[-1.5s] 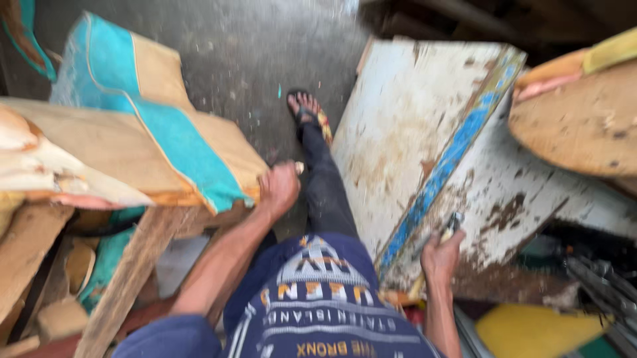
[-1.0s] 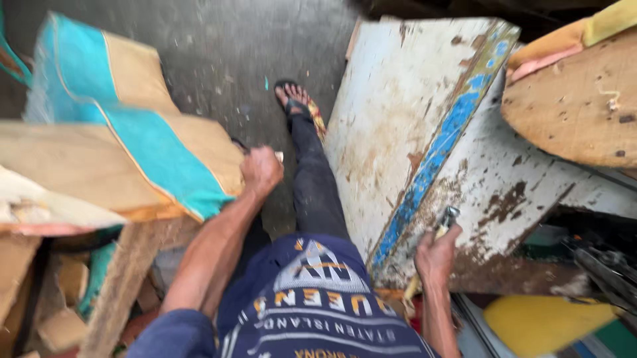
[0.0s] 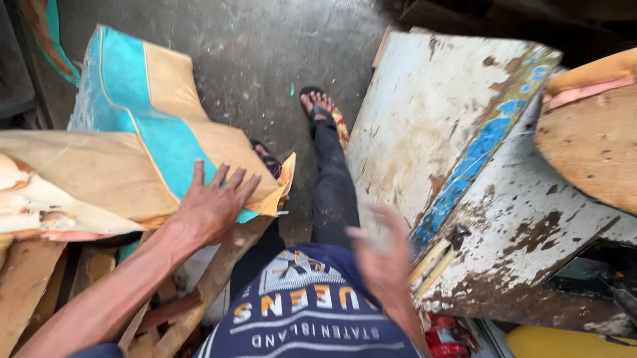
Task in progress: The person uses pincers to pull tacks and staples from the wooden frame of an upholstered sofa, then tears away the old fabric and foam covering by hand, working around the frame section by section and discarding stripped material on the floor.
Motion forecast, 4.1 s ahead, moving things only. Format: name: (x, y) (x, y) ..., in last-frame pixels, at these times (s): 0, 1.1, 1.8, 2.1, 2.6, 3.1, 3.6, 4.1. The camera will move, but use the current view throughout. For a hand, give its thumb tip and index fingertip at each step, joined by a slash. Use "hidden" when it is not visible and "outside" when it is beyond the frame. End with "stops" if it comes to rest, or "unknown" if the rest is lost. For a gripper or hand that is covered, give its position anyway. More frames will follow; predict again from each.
teal and tan vinyl cover: (174, 149) (170, 142) (163, 150) (156, 142) (161, 144) (170, 149) (185, 160) (185, 160)
wood-framed upholstered sofa: (95, 224) (88, 222) (47, 231) (48, 224) (62, 222) stops
left hand: (244, 197)/(257, 162) (237, 183)/(227, 160) (143, 175)/(134, 188) (150, 176)/(136, 183) (162, 172)/(153, 183) (207, 202)/(197, 197) (216, 207)/(204, 216) (193, 181)/(181, 174)
right hand: (353, 233)/(377, 205) (261, 173)/(253, 156) (231, 182)/(221, 174) (230, 176)/(220, 169) (234, 184)/(227, 174) (259, 188)/(249, 178) (282, 187)/(282, 181) (366, 276)/(375, 268)

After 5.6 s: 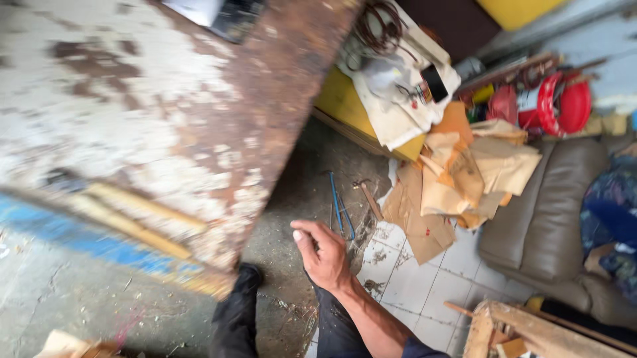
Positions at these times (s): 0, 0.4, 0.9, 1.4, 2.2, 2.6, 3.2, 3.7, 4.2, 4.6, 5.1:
pincers with cream handles: (124, 212) (124, 212) (137, 189) outside outside outside outside outside outside outside outside
left hand: (130, 327)/(127, 351) outside outside outside outside outside outside outside outside outside outside
right hand: (297, 235)/(295, 225) (159, 224)/(165, 172) (169, 190)/(166, 152) outside outside outside outside outside outside outside outside

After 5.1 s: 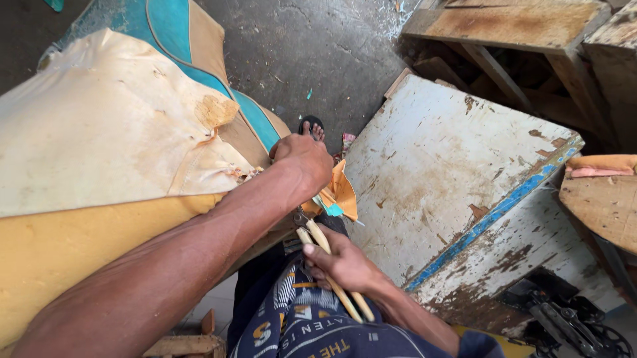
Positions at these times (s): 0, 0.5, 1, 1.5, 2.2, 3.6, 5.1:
pincers with cream handles: (322, 255) (309, 255) (310, 256) (304, 267) (307, 262) (339, 234) (368, 275)
teal and tan vinyl cover: (254, 119) (253, 118) (252, 119) (250, 117) (250, 119) (240, 124) (239, 111)
left hand: (309, 172)/(309, 167) (302, 174)/(304, 172) (306, 174)/(306, 170) (293, 172)/(296, 171) (296, 173)/(298, 172) (311, 175)/(293, 165) (291, 126)/(288, 122)
right hand: (306, 246)/(304, 239) (302, 261)/(293, 240) (293, 252)/(292, 254) (298, 281)/(295, 251) (292, 242)/(276, 245) (331, 241)/(334, 210) (357, 287)/(363, 257)

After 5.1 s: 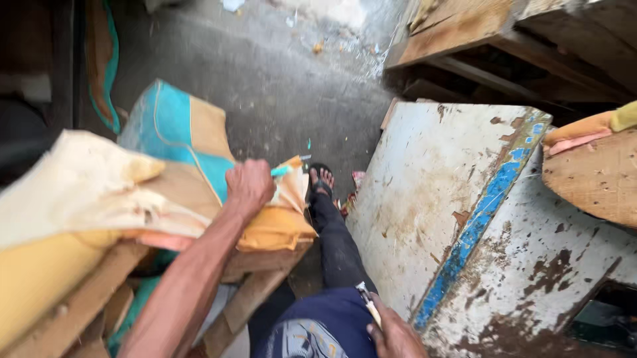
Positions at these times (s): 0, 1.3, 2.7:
pincers with cream handles: (373, 310) (319, 243) (313, 219)
teal and tan vinyl cover: (214, 167) (218, 164) (239, 173)
left hand: (263, 171)/(262, 168) (266, 193)/(256, 183) (265, 154)/(246, 169)
right hand: (363, 326)/(364, 290) (333, 257)/(312, 220) (330, 229)/(312, 203)

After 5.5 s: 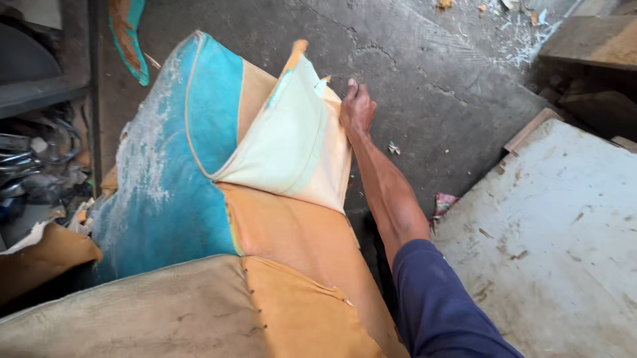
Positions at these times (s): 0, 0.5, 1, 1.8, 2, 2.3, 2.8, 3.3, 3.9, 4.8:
pincers with cream handles: hidden outside outside (293, 252) (295, 238) (290, 238) (291, 230) (314, 271) (308, 246) (298, 269)
wood-framed upholstered sofa: (199, 278) (199, 278) (166, 314) outside outside outside outside outside outside outside
right hand: (353, 60)/(356, 75) (551, 350)/(550, 327) outside (354, 215)/(303, 202) (334, 213)/(296, 203) (324, 207)/(287, 202) (316, 200)/(291, 189) (364, 252)/(320, 229) (336, 212)/(292, 212) (330, 223)/(284, 212)

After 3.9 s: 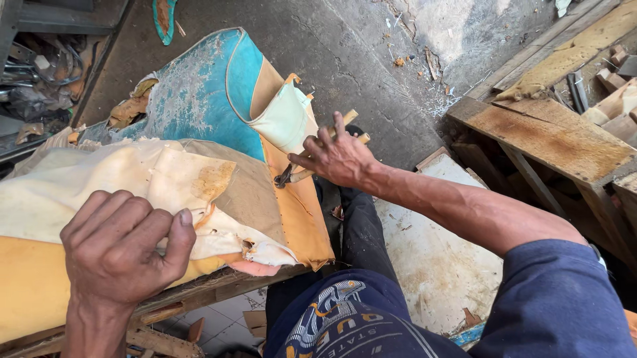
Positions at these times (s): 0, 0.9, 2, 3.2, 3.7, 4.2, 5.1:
pincers with cream handles: (307, 165) (306, 167) (313, 177) (313, 176) (316, 220) (321, 198) (330, 217)
wood-framed upholstered sofa: (179, 204) (188, 204) (188, 205) (196, 194) (192, 198) stops
left hand: (179, 212)/(163, 233) (181, 210)/(162, 233) (178, 207)/(163, 226) (177, 228)/(160, 244) (178, 224)/(162, 241) (178, 214)/(161, 232) (176, 211)/(160, 226)
right hand: (316, 162)/(290, 157) (315, 163)/(292, 152) (320, 180)/(304, 165) (316, 177)/(300, 163) (331, 235)/(321, 209) (318, 204)/(295, 193) (333, 222)/(314, 204)

